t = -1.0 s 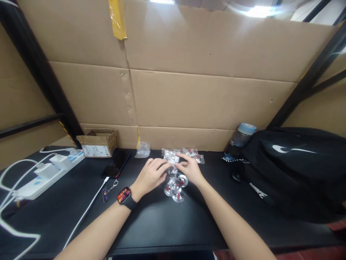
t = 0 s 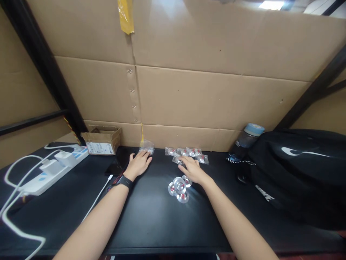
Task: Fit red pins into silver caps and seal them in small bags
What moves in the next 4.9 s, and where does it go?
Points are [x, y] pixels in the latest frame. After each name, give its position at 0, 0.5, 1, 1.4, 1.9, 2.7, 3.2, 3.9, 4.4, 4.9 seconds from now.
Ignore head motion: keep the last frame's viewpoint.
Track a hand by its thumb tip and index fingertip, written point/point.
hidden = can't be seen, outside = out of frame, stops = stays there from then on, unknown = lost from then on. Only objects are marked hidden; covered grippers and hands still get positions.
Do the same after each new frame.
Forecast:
small clear plastic bag: [179, 160] [187, 162] [181, 169] [183, 165] [184, 162] [150, 148] stops
small clear plastic bag: [202, 158] [202, 158] [202, 158] [202, 158] [202, 158] [201, 157] [202, 159] [179, 169] [180, 168] [181, 167]
silver cap with red pin: [179, 160] [188, 162] [181, 170] stops
silver cap with red pin: [201, 158] [201, 158] [201, 158] hidden hidden [202, 158] [202, 159] [179, 171] [180, 169] [181, 168]
left hand: [151, 157]/[153, 154] [160, 162]/[163, 159] [174, 175]/[176, 165] [173, 178]/[177, 169] [172, 176]/[177, 162] [145, 157]/[148, 153] [149, 158]/[150, 151] [177, 173]/[178, 168] [176, 175]/[178, 172] [177, 174]/[179, 172]
right hand: [180, 166]/[177, 159] [190, 163]/[186, 160] [181, 164]/[178, 164] [184, 162]/[182, 159] [192, 154]/[190, 151] [201, 160]/[198, 154] [203, 164]/[200, 156] [182, 167]/[179, 168] [185, 162]/[181, 165] [186, 160]/[182, 162]

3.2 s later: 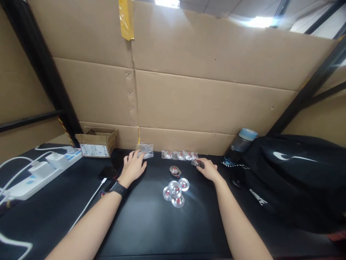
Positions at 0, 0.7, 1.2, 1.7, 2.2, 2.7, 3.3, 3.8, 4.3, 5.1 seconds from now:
small clear plastic bag: [198, 163] [174, 174] [176, 172] [176, 171] [175, 168] [173, 170] [167, 176] [167, 175] [171, 169] [143, 152]
silver cap with red pin: [198, 163] [174, 175] [176, 173] [176, 173] [175, 172] hidden hidden hidden hidden [174, 170]
left hand: [145, 162]/[146, 154] [173, 177]/[173, 172] [172, 180]/[174, 176] [172, 178]/[175, 176] [169, 171]/[170, 170] [166, 173]/[167, 165] [164, 171]/[156, 152] [163, 171]/[164, 158] [168, 177]/[174, 175] [149, 162]/[149, 156]
right hand: [199, 168]/[196, 161] [177, 171]/[174, 172] [181, 166]/[177, 169] [182, 164]/[177, 166] [182, 164]/[183, 153] [179, 167]/[181, 164] [175, 174]/[172, 163] [175, 174]/[172, 162] [174, 171]/[173, 159] [178, 171]/[175, 161]

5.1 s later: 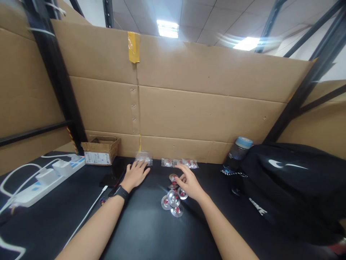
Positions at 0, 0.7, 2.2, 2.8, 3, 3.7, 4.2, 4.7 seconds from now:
small clear plastic bag: [167, 162] [167, 162] [180, 173] [178, 178] [177, 179] [177, 179] [178, 178] [178, 176]
silver cap with red pin: [168, 162] [168, 162] [180, 173] [179, 179] stops
left hand: [149, 169]/[149, 163] [146, 166]/[146, 163] [167, 186]/[173, 182] [169, 191]/[174, 189] [168, 191]/[172, 190] stops
right hand: [177, 178]/[174, 168] [172, 171]/[169, 165] [181, 171]/[179, 170] [181, 174]/[179, 173] [181, 174]/[179, 173] [181, 173]/[179, 171] [181, 170]/[180, 169] [183, 168]/[182, 164]

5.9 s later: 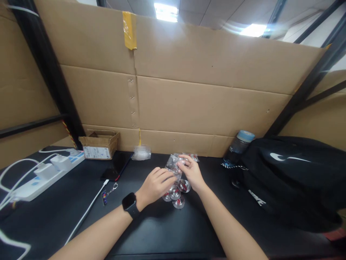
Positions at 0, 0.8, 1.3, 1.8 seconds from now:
small clear plastic bag: [174, 167] [167, 167] [142, 153] [143, 153]
left hand: [172, 186]/[178, 180] [166, 176]/[169, 178] [140, 160]/[144, 157] [144, 162]/[146, 158]
right hand: [179, 163]/[179, 157] [178, 165]/[180, 158] [183, 166]/[180, 163] [190, 168]/[187, 164]

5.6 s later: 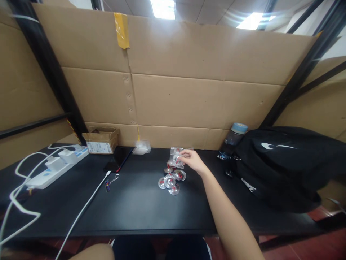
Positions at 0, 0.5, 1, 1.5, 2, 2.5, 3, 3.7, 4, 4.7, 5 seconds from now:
small clear plastic bag: [176, 160] [175, 164] [175, 159] [171, 156] [141, 147] stops
small clear plastic bag: hidden hidden hidden hidden [189, 151] [189, 151] [190, 154] [192, 153] [182, 154] [174, 160] [174, 157]
silver cap with red pin: hidden hidden hidden hidden [189, 151] [189, 151] [190, 154] [193, 154] [183, 155] [174, 163] [172, 163]
right hand: [178, 158]/[179, 157] [176, 158]/[178, 160] [180, 151]/[181, 152] [175, 154]/[177, 149] [180, 156]/[178, 153] [180, 158]/[179, 156] [192, 160]/[190, 153] [195, 155]/[194, 151] [181, 153]/[180, 153] [179, 151]/[177, 155] [183, 149]/[180, 151]

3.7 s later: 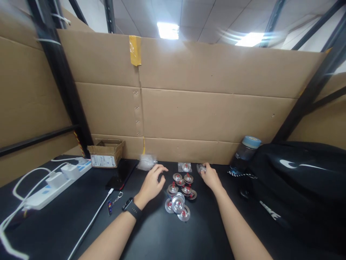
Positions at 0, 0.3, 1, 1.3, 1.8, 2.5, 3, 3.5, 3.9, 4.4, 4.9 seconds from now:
small clear plastic bag: [201, 169] [192, 171] [184, 178] [184, 175] [180, 182] [178, 176] [176, 174] [147, 161] stops
small clear plastic bag: [185, 167] [185, 167] [185, 167] [185, 167] [185, 167] [185, 167] [185, 167] [185, 167] [185, 167] [184, 167] [194, 167]
silver cap with red pin: [202, 170] [193, 172] [184, 182] [181, 182] hidden hidden hidden [179, 188] stops
left hand: [162, 176]/[168, 172] [168, 178]/[172, 170] [175, 190]/[178, 191] [172, 192]/[175, 189] [179, 186]/[180, 185] [171, 179]/[168, 163] [173, 182]/[179, 183] [141, 168]/[145, 168] [145, 171]/[150, 166] [155, 173]/[160, 169] [161, 177]/[166, 173]
right hand: [204, 171]/[203, 166] [190, 170]/[188, 169] [189, 168]/[186, 171] [193, 165]/[189, 168] [185, 171]/[183, 169] [181, 178]/[181, 166] [182, 174]/[180, 164] [187, 171]/[188, 165] [186, 175]/[184, 173] [186, 175]/[184, 170] [192, 170]/[192, 168]

